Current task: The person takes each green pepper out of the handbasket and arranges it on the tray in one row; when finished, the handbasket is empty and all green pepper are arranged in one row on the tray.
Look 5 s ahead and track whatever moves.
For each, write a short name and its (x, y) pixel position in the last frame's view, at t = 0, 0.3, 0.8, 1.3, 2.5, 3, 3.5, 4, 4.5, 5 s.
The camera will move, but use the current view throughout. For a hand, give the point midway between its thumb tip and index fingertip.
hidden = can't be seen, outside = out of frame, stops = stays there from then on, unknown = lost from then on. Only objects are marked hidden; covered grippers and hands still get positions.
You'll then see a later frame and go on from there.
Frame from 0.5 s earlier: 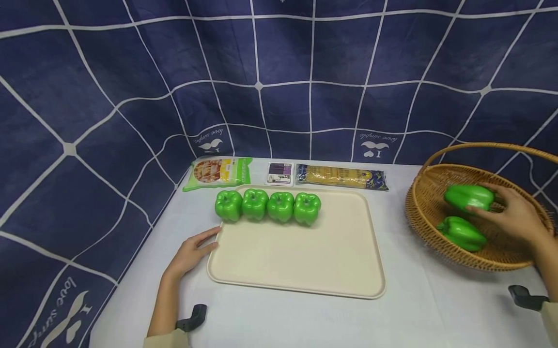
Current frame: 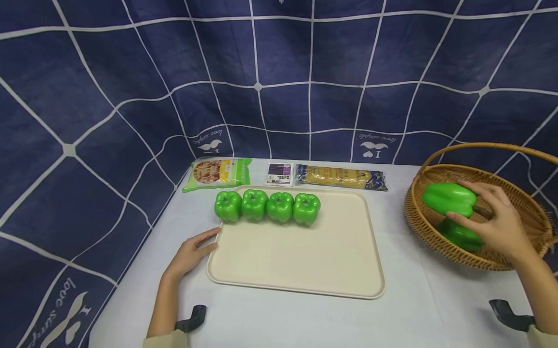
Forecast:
green bell pepper: (449, 199) (414, 202) (367, 209) (344, 214) (334, 215) stops
right hand: (458, 200) (422, 205) (366, 210) (335, 214) (329, 213) (330, 214) (375, 209) (454, 203) (456, 221) (455, 223)

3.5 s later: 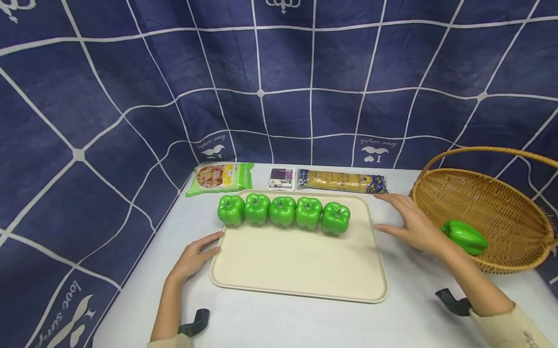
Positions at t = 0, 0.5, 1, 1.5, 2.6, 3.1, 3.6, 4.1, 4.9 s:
green bell pepper: (466, 238) (466, 238) (466, 238) (463, 236) (453, 204) (405, 202) (372, 218) (368, 223) (365, 224)
right hand: (376, 212) (454, 205) (457, 224) (456, 226) (466, 206) (419, 206) (381, 217) (376, 220) (372, 218)

